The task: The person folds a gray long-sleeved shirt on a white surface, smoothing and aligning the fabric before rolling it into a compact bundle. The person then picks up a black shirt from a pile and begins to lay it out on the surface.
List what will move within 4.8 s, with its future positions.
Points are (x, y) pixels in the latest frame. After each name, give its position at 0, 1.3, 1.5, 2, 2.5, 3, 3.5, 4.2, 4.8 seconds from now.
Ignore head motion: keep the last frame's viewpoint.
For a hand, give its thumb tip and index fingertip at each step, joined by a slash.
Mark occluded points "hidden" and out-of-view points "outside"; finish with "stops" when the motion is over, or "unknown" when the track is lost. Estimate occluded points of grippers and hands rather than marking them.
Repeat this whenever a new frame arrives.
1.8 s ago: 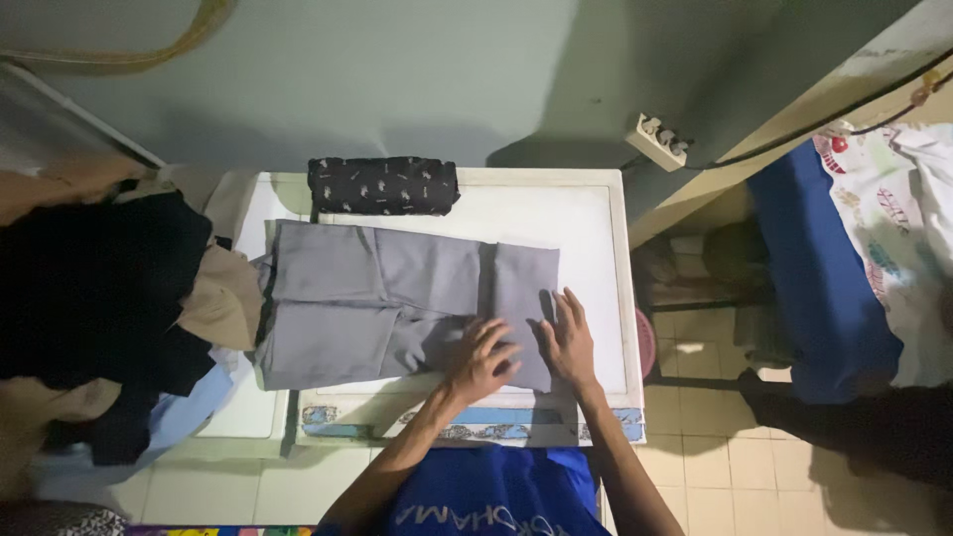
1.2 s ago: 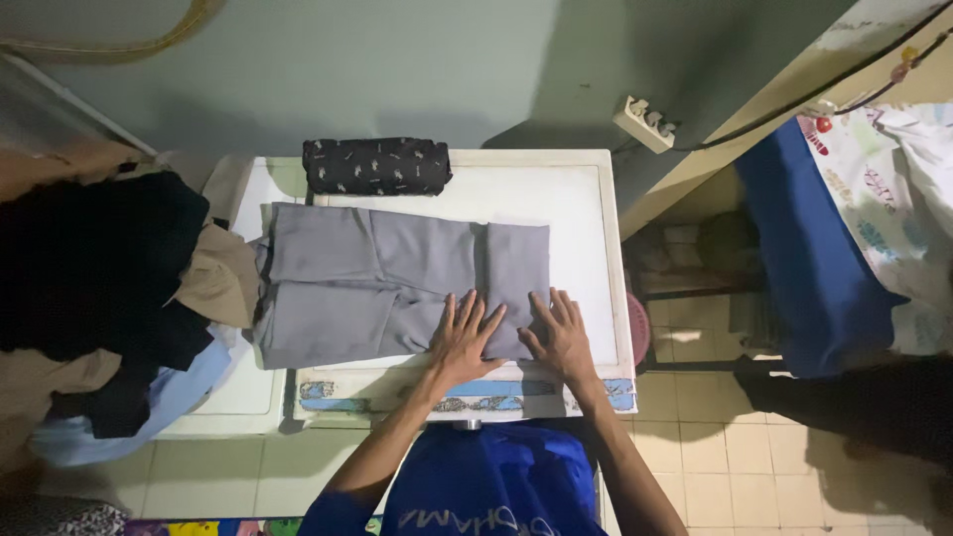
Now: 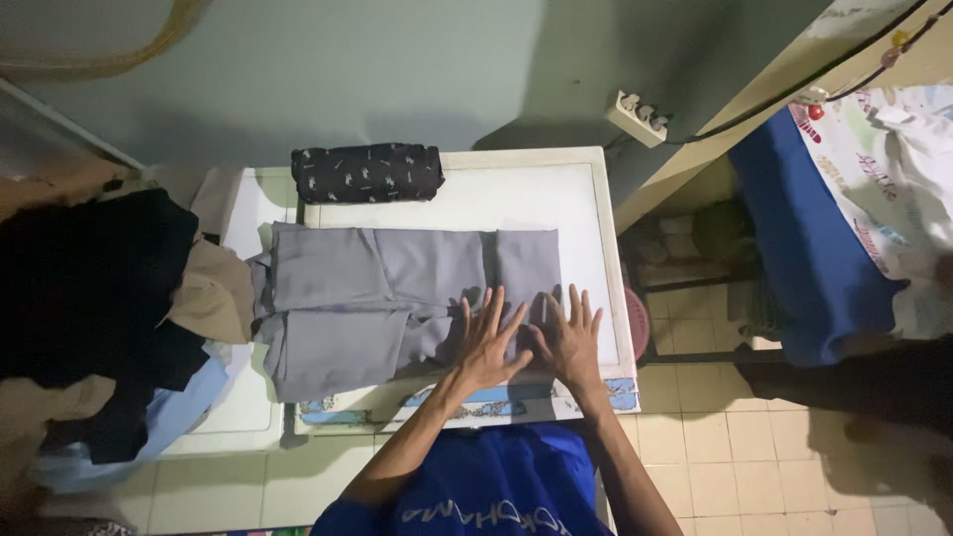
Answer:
gray long-sleeved shirt: (408, 305) (412, 297) (411, 299) (410, 301) (417, 299) (418, 292) (410, 294) (412, 290) (476, 289)
left hand: (530, 355)/(523, 303) (518, 244)/(515, 236) (519, 242)/(516, 235) (542, 337)/(553, 330) (565, 346)/(578, 343) (543, 337)/(537, 329) (494, 344)/(487, 314) (493, 327)/(440, 289) (524, 369)/(504, 312)
right hand: (531, 330)/(548, 292) (510, 339)/(519, 295) (507, 337)/(518, 295) (564, 257)/(573, 246) (564, 250)/(576, 242) (535, 229)/(543, 212) (492, 269)/(491, 251) (435, 292)/(414, 258) (506, 304)/(504, 269)

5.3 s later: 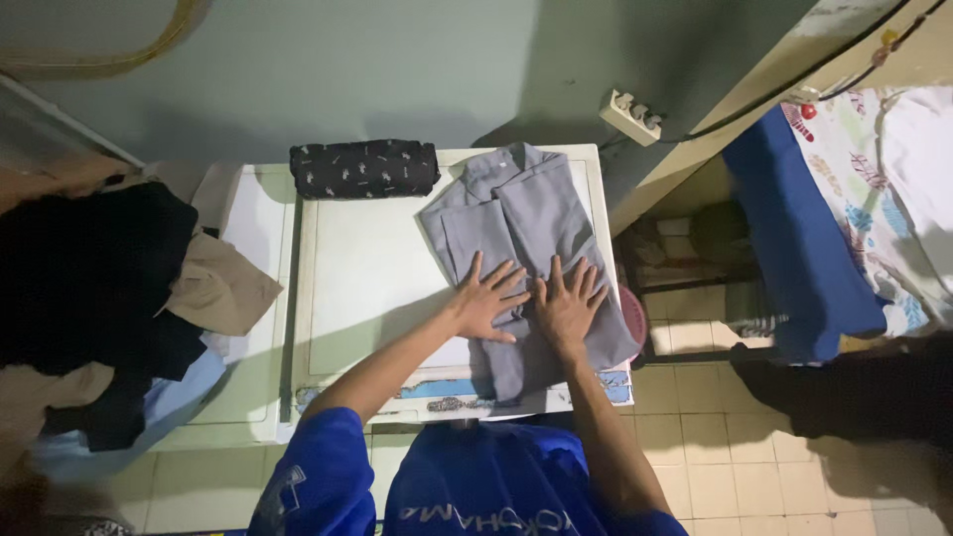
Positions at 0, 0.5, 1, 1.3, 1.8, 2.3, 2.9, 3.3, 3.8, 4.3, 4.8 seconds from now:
gray long-sleeved shirt: (529, 265) (532, 264) (512, 249) stops
left hand: (512, 342)/(527, 293) (538, 336)/(516, 295) (491, 307)/(483, 262) (493, 312)/(482, 263) (487, 368)/(492, 320) (452, 351)/(468, 319) (450, 310)/(442, 296) (449, 273)/(441, 263) (441, 276)/(438, 283) (453, 279)/(441, 268) (503, 289)/(487, 255)
right hand: (538, 282)/(557, 256) (555, 307)/(564, 261) (515, 291)/(537, 256) (518, 294)/(536, 259) (523, 364)/(530, 316) (555, 361)/(557, 325) (583, 319)/(586, 311) (575, 282)/(584, 276) (579, 281)/(579, 293) (582, 286)/(599, 274) (519, 292)/(536, 263)

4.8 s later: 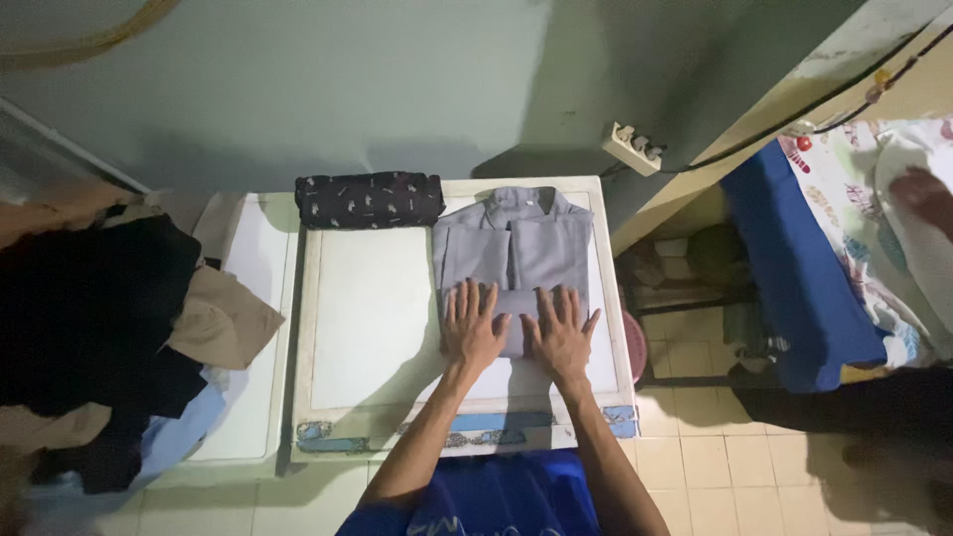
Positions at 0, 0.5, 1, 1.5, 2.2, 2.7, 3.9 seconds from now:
left hand: (509, 314)/(492, 280) (477, 316)/(453, 285) (479, 319)/(456, 290) (476, 312)/(456, 288) (462, 293)/(454, 294) (452, 299)/(445, 299) (446, 326)/(440, 328)
right hand: (525, 316)/(541, 286) (545, 316)/(558, 289) (545, 320)/(560, 293) (547, 321)/(560, 292) (547, 322)/(560, 295) (583, 313)/(598, 314) (577, 341)/(592, 342)

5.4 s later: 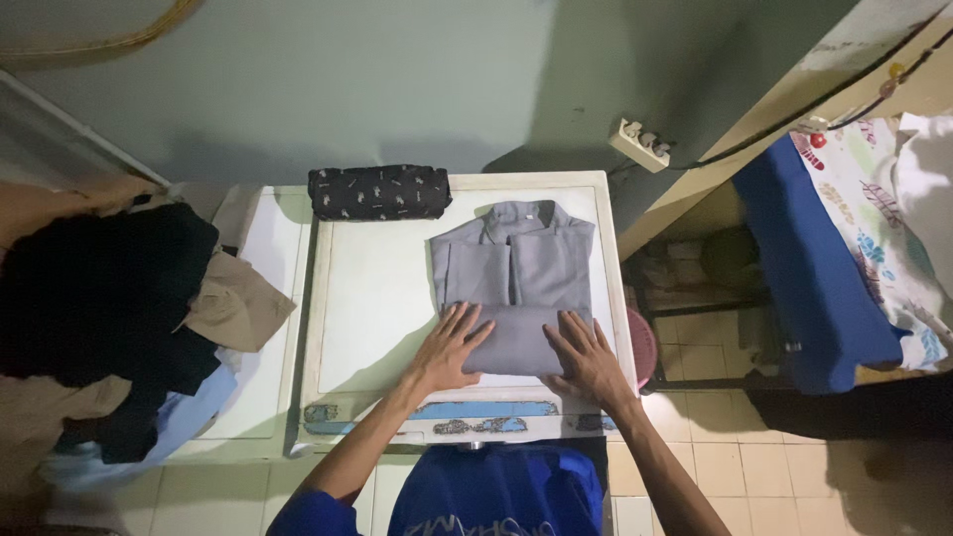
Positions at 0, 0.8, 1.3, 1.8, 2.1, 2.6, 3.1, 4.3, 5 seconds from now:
left hand: (477, 379)/(492, 321) (465, 365)/(474, 341) (456, 327)/(451, 312) (454, 299)/(445, 295) (458, 300)/(447, 299) (456, 294)/(445, 297) (459, 294)/(444, 275) (487, 312)/(470, 283) (462, 297)/(445, 284)
right hand: (544, 377)/(547, 326) (565, 387)/(564, 342) (588, 343)/(595, 322) (580, 296)/(589, 282) (582, 296)/(590, 298) (586, 293)/(589, 307) (584, 297)/(600, 286) (537, 307)/(553, 280) (536, 312)/(566, 296)

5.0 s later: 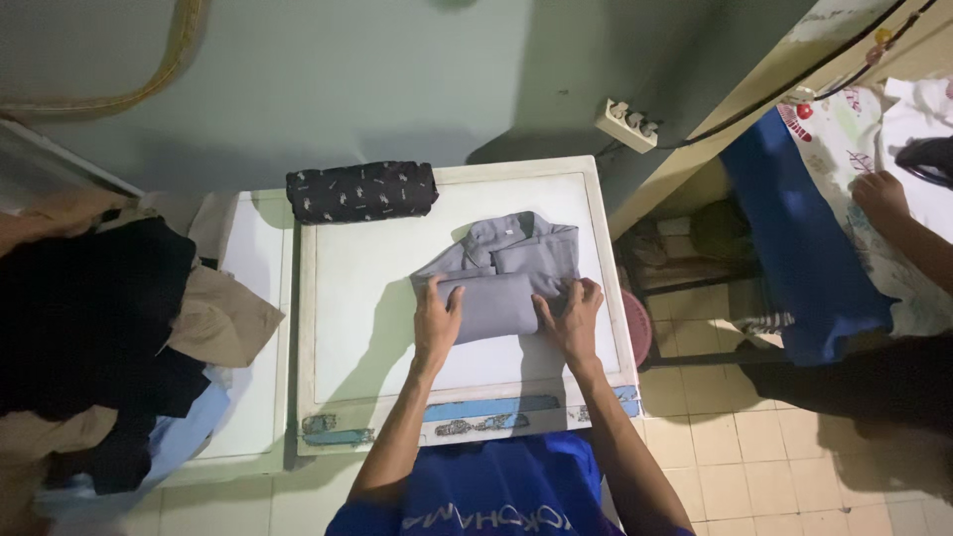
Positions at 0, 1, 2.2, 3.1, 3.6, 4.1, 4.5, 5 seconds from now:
left hand: (461, 288)/(442, 276) (464, 291)/(448, 283) (460, 290)/(446, 278) (461, 346)/(463, 292) (451, 298)/(438, 276) (452, 258)/(435, 252) (448, 265)/(431, 245) (518, 280)/(507, 249)
right hand: (535, 300)/(565, 281) (572, 294)/(582, 298) (575, 286)/(587, 285) (563, 335)/(561, 294) (566, 302)/(582, 270) (573, 257)/(582, 258) (575, 258)/(592, 257) (571, 255)/(593, 235)

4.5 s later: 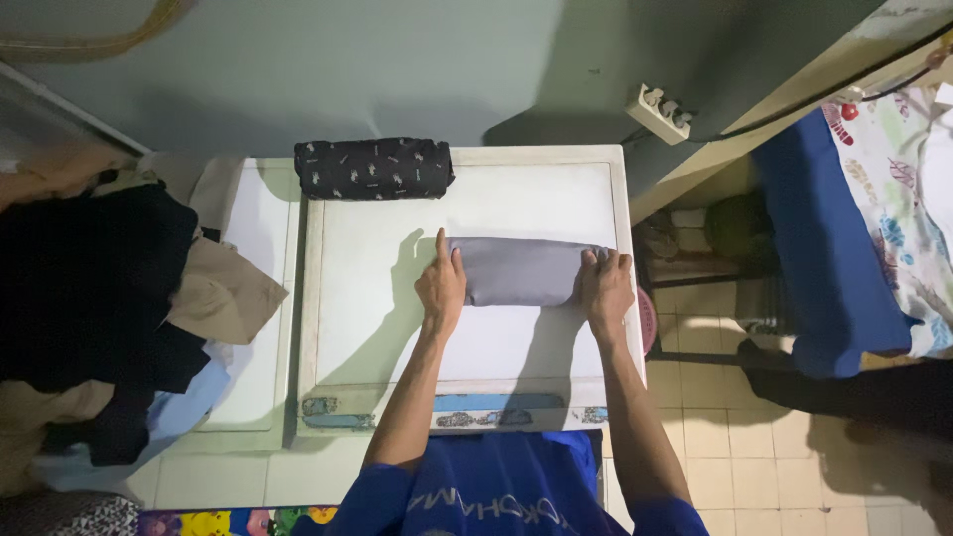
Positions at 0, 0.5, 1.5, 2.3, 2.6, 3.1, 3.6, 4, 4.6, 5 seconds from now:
gray long-sleeved shirt: (523, 271) (526, 270) (513, 277) (509, 282) (507, 291) (503, 299) (477, 299) (411, 255) (346, 137) (363, 146)
left hand: (457, 253)/(440, 231) (528, 274)/(519, 241) (470, 275)/(453, 244) (467, 287)/(437, 259) (467, 295)/(436, 267) (461, 305)/(434, 276) (428, 305)/(403, 276) (353, 259)/(329, 226) (282, 137)/(251, 95) (312, 143)/(287, 108)
right hand: (589, 253)/(607, 253) (585, 251)/(609, 232) (562, 272)/(575, 246) (548, 278)/(582, 242) (550, 285)/(581, 251) (549, 302)/(577, 265) (525, 294)/(550, 260) (465, 253)/(495, 221) (401, 136)/(439, 97) (412, 143)/(442, 113)

